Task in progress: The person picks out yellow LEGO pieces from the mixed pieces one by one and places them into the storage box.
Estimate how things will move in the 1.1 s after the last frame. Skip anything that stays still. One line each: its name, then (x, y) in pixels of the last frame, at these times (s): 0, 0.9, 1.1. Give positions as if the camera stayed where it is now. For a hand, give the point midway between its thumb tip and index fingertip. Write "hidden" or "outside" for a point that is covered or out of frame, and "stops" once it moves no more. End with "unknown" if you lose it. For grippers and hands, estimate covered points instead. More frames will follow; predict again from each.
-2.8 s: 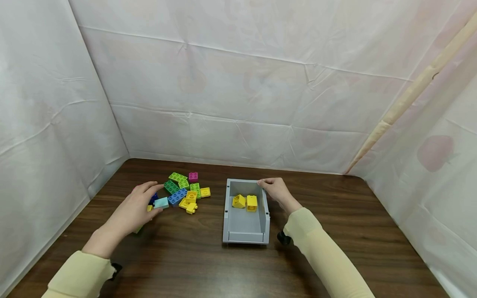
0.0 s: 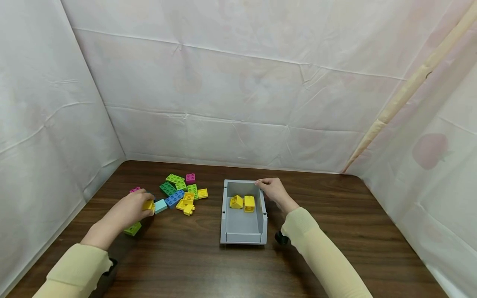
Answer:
tall yellow brick: (149, 205) (164, 199) (169, 197)
left hand: (150, 209) (166, 202) (170, 201)

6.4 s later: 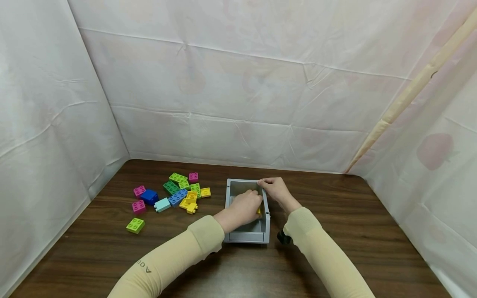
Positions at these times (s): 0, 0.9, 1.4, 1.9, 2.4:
left hand: (259, 212) (260, 211) (260, 208) (251, 203) (232, 194)

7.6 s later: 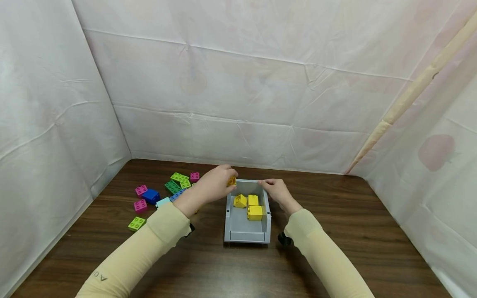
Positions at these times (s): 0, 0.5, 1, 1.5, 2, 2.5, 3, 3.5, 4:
golden yellow square brick: hidden (240, 187) (246, 194) hidden hidden hidden hidden (243, 212) (243, 212)

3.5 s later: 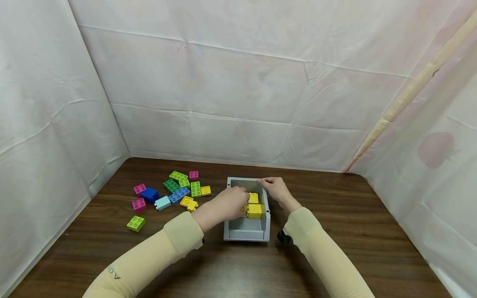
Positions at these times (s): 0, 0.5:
left hand: (245, 210) (238, 202)

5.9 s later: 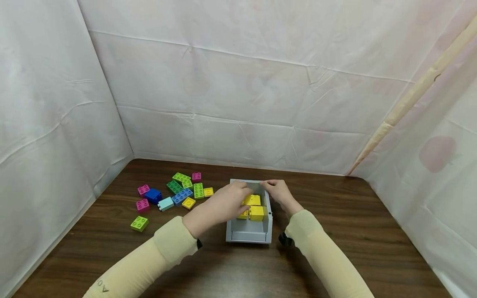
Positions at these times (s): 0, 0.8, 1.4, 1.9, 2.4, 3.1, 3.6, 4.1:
small yellow brick: hidden (254, 210) (259, 214) (260, 217) (261, 220) (260, 222) (261, 222) hidden

